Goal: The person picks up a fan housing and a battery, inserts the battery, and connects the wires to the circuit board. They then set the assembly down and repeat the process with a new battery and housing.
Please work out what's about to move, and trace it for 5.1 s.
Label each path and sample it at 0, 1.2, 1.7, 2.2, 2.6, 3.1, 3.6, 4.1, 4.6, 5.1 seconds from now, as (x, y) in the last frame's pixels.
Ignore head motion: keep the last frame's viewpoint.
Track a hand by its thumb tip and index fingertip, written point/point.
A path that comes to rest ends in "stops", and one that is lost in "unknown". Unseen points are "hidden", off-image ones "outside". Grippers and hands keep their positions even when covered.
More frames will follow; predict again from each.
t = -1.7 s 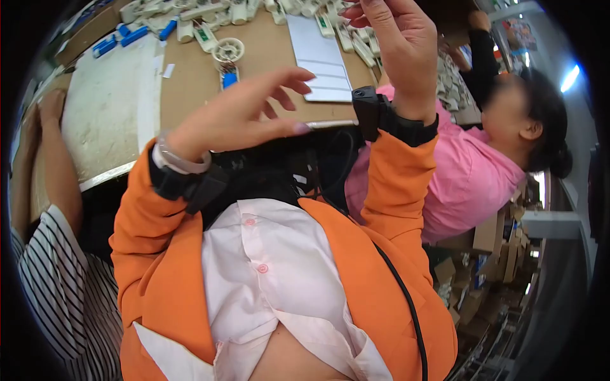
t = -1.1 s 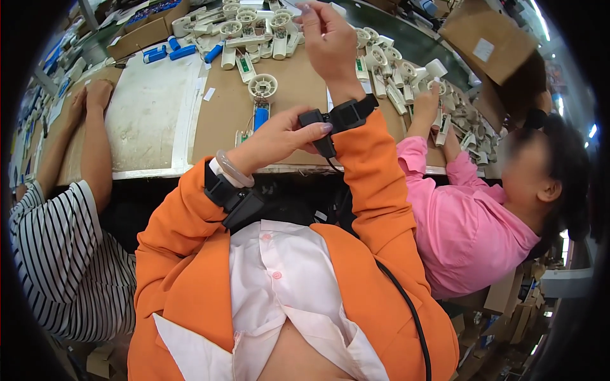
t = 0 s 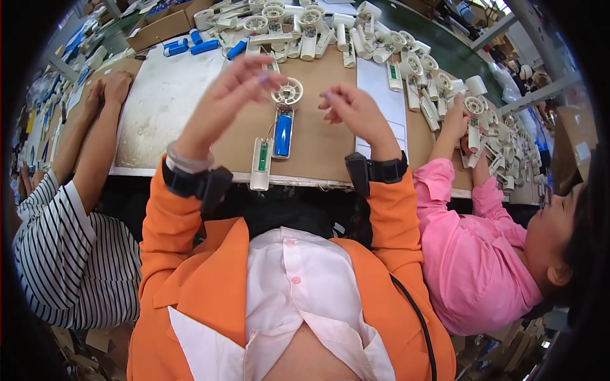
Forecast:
white fan housing with blue battery fitted: (284, 116) (291, 120) (291, 120) (296, 121) (295, 120) (297, 122) stops
left hand: (270, 96)/(280, 65) (292, 96)/(308, 78) (294, 92)/(307, 82) (292, 92)/(309, 83) (293, 92)/(310, 82) (293, 92)/(310, 82) (295, 92)/(309, 82) (298, 101)/(310, 77) stops
right hand: (329, 88)/(322, 88) (301, 106)/(300, 95) (314, 116)/(309, 109) (316, 115)/(306, 115) (298, 107)/(294, 99) (315, 125)/(311, 119) (308, 126)/(307, 122) (309, 120)/(308, 113) stops

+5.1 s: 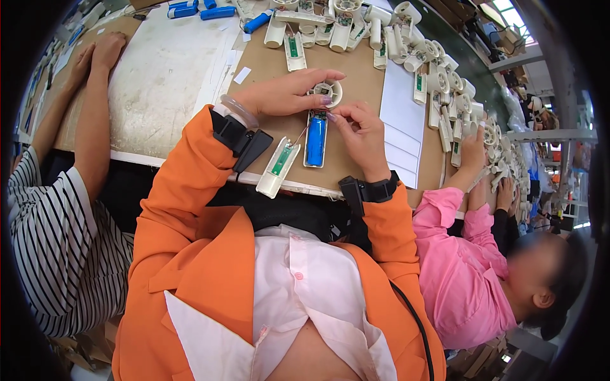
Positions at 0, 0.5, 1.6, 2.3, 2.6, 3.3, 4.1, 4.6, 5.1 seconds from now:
white fan housing with blue battery fitted: (318, 120) hidden (326, 122) (325, 120) (324, 122) (331, 124) (337, 123) (195, 84) (95, 30)
right hand: (332, 119)/(332, 115) (335, 121)/(337, 116) (335, 121)/(335, 115) (333, 123)/(334, 116) (332, 121)/(333, 116) (334, 121)/(335, 117) (356, 113)/(359, 111) (350, 110)/(353, 108) (344, 112)/(347, 111)

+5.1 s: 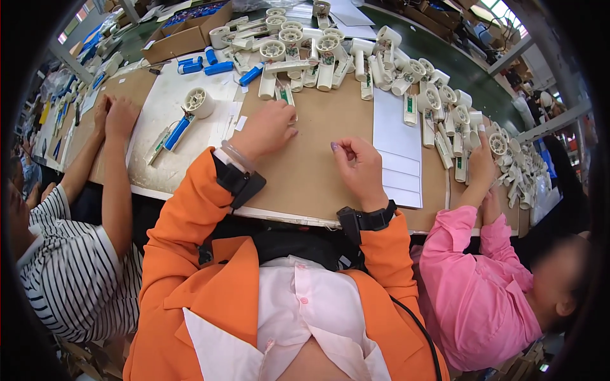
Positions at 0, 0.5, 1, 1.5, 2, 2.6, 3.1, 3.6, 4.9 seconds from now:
white fan housing with wired cover: (269, 69) (293, 123) (298, 128) (309, 134) (311, 137) stops
blue cylindrical battery: (251, 75) (251, 75) (251, 75) (251, 75) (251, 75) (250, 81) (311, 98) (352, 99) (319, 110)
small white adhesive backing paper: hidden hidden hidden hidden hidden hidden (324, 95) (351, 108) (331, 126)
left hand: (292, 132)/(294, 116) (310, 167)/(315, 163) (301, 116)/(304, 90) (309, 125)/(310, 96) (311, 128)/(312, 100) (249, 92)/(244, 79) (298, 105)/(306, 90) (300, 95)/(299, 77) (317, 115)/(318, 106)
right hand: (337, 146)/(340, 145) (337, 146)/(340, 143) (328, 168)/(332, 160) (321, 162)/(323, 161) (335, 139)/(338, 137) (335, 132)/(337, 131) (343, 120)/(346, 105) (346, 116)/(350, 103) (337, 126)/(331, 116)

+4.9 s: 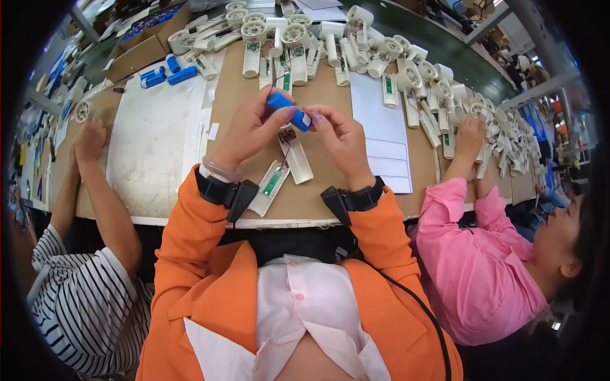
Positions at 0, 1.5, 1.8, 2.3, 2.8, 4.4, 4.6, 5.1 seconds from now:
small white adhesive backing paper: (306, 120) (307, 118) hidden hidden hidden (308, 95) stops
left hand: (289, 111)/(289, 101) (298, 115)/(289, 105) (296, 114)/(287, 104) (297, 116)/(291, 105) (294, 111)/(289, 102) (280, 107)/(285, 83) (277, 104)/(281, 79) (279, 99)/(292, 86)
right hand: (312, 119)/(304, 110) (311, 116)/(313, 115) (308, 119)/(308, 117) (312, 117)/(314, 115) (312, 119)/(311, 116) (310, 123)/(300, 111) (305, 127)/(297, 111) (297, 144)/(305, 110)

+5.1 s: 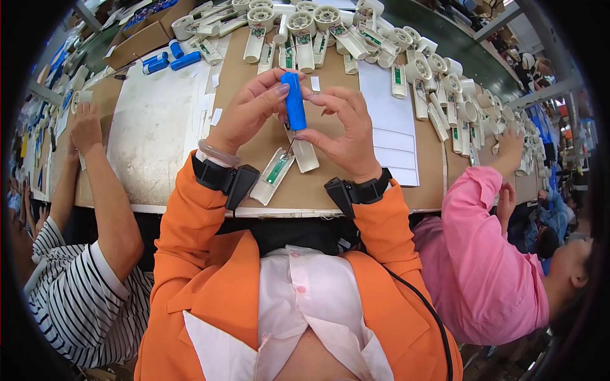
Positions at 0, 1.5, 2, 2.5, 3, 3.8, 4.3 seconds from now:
blue cylindrical battery: (294, 101) (324, 118) (316, 141) (310, 148) (306, 149) (299, 152) (297, 153)
left hand: (284, 85)/(299, 73) (305, 121)/(296, 73) (301, 128)/(309, 88) (288, 127)/(305, 82) (289, 131)/(304, 81) (286, 126)/(306, 82) (285, 127)/(306, 85)
right hand: (302, 132)/(312, 97) (321, 151)/(338, 101) (319, 173)/(323, 123) (319, 179)/(319, 131) (314, 178)/(307, 129) (308, 176)/(294, 137) (304, 177)/(295, 135)

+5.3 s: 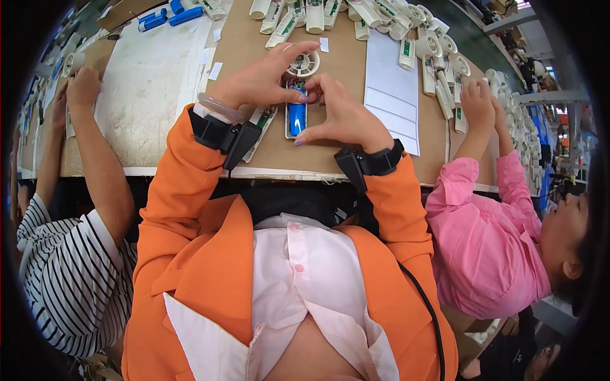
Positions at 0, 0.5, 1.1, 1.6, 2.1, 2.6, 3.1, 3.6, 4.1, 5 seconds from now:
blue cylindrical battery: (296, 114) (300, 115) (301, 120) (303, 120) (302, 121) (299, 118) (297, 116) (307, 117) (313, 107) (304, 116)
left hand: (300, 96)/(319, 44) (303, 99)/(317, 47) (303, 96)/(315, 45) (308, 95)/(317, 45) (308, 96)/(314, 48) (310, 87)/(314, 44) (305, 53)/(301, 39) (306, 53)/(315, 44) (305, 50)/(322, 43) (301, 38)/(306, 54)
right hand: (301, 139)/(308, 87) (306, 144)/(298, 133) (319, 125)/(316, 114) (323, 126)/(318, 122) (299, 115)/(310, 116) (301, 113)/(309, 115) (311, 105)/(319, 95) (295, 109)/(313, 96) (302, 102)/(313, 86) (305, 100)/(304, 92)

